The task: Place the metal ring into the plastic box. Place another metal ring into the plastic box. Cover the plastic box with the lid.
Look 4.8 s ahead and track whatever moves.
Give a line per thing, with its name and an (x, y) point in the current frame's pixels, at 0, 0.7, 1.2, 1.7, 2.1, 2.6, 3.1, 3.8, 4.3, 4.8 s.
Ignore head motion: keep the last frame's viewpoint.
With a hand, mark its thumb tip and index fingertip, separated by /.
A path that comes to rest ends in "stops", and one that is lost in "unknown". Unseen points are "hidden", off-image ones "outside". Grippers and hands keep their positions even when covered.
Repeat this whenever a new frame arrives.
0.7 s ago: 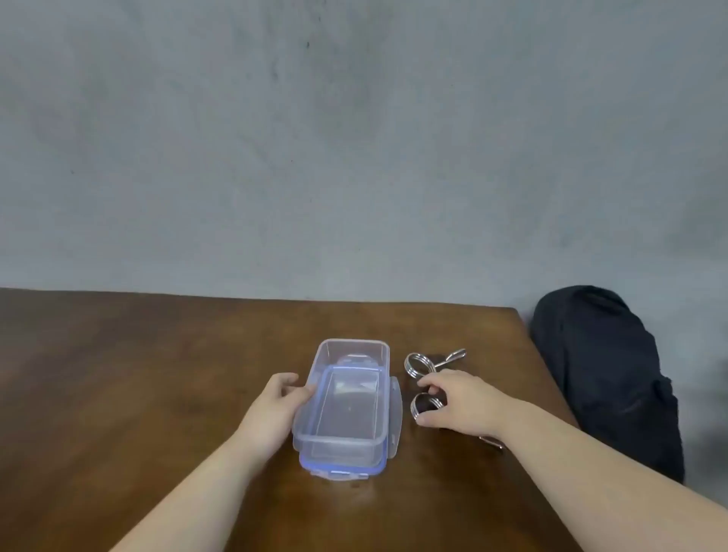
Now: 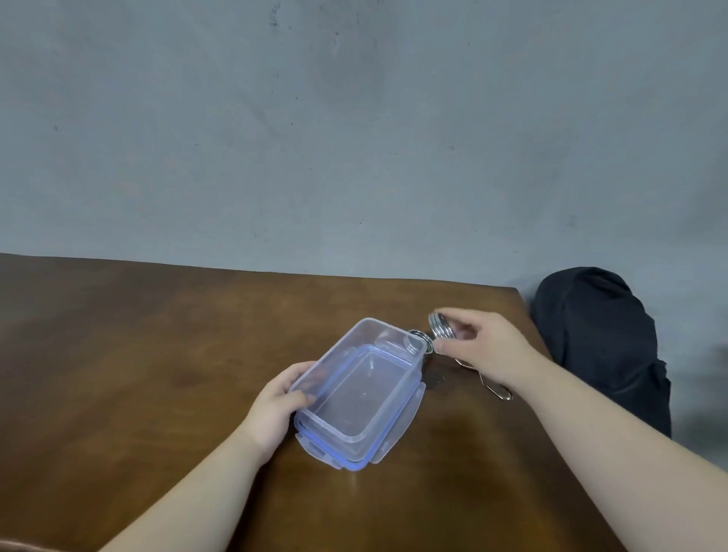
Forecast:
clear plastic box: (359, 385) (373, 392) (373, 381) (386, 392) (392, 389) (391, 389) (384, 388) (389, 389) (424, 333) (439, 324)
clear lid with blue rim: (363, 407) (371, 410) (371, 405) (385, 414) (387, 411) (386, 409) (383, 409) (389, 410) (398, 402) (409, 396)
metal spring ring with handles: (446, 330) (354, 417) (345, 405) (352, 399) (351, 396) (351, 396) (351, 396) (351, 396) (386, 332) (401, 322)
metal spring ring with handles: (420, 343) (420, 343) (420, 343) (420, 343) (436, 345) (444, 304) (362, 378) (371, 383) (409, 322) (424, 317)
left hand: (309, 403)/(325, 372) (322, 380)/(335, 370) (324, 366)/(335, 357) (330, 347)/(346, 353) (339, 360)/(348, 360) (330, 351)/(341, 357) (332, 348)/(341, 361) (334, 349)/(346, 362) (340, 433)/(371, 398) (354, 424)/(356, 430)
right hand: (430, 344)/(430, 315) (361, 432)/(347, 414) (353, 427)/(333, 405) (353, 382)/(359, 389) (459, 338)/(429, 323) (438, 327)/(428, 305) (359, 404)/(368, 386) (388, 434)/(412, 423) (419, 361)/(446, 371) (431, 345)/(458, 353)

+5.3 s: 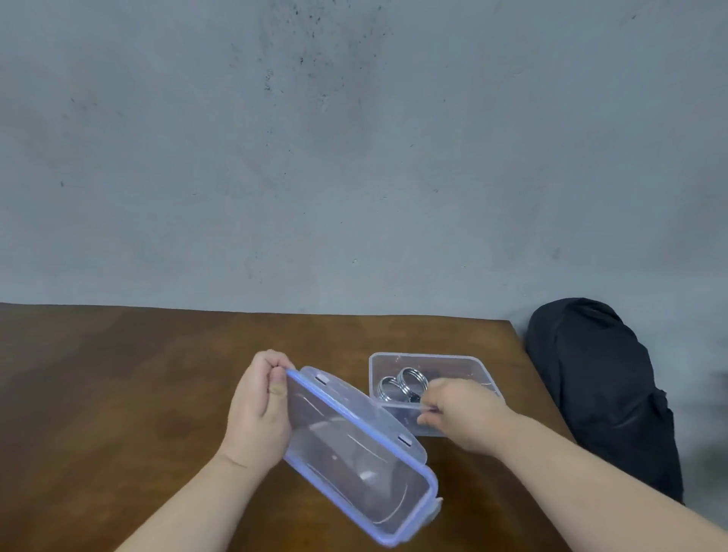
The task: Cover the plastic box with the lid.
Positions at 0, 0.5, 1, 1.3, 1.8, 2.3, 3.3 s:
clear lid with blue rim: (358, 455) (416, 384) (433, 385) (432, 389) (426, 396) stops
left hand: (278, 365)/(300, 369) (337, 329)/(351, 345) (370, 361)/(375, 367) (374, 362)/(381, 371) (367, 367)/(371, 364) (379, 373)/(382, 353) (398, 435)/(410, 358)
right hand: (421, 415)/(446, 422) (488, 325)/(472, 357) (472, 347)/(477, 359) (474, 358)/(471, 373) (474, 364)/(463, 382) (466, 377)/(460, 353) (449, 440)/(423, 361)

